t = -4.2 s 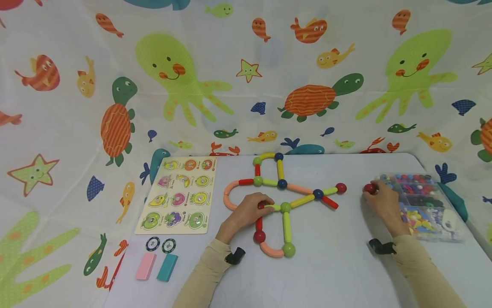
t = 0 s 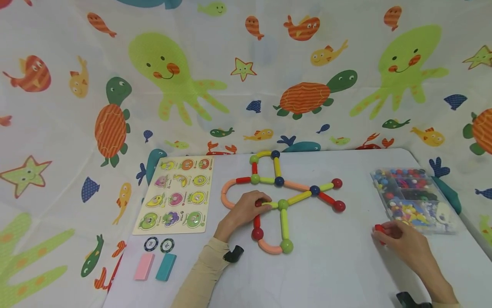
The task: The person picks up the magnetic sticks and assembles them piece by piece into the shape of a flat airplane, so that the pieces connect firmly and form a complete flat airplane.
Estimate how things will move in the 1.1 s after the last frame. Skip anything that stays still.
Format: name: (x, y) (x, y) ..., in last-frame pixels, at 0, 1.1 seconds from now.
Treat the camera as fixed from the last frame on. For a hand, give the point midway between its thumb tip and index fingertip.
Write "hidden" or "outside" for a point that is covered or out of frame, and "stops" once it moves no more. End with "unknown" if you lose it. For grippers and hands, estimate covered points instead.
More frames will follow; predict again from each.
short red magnetic stick: (382, 233) (340, 195)
right hand: (377, 231) (339, 190)

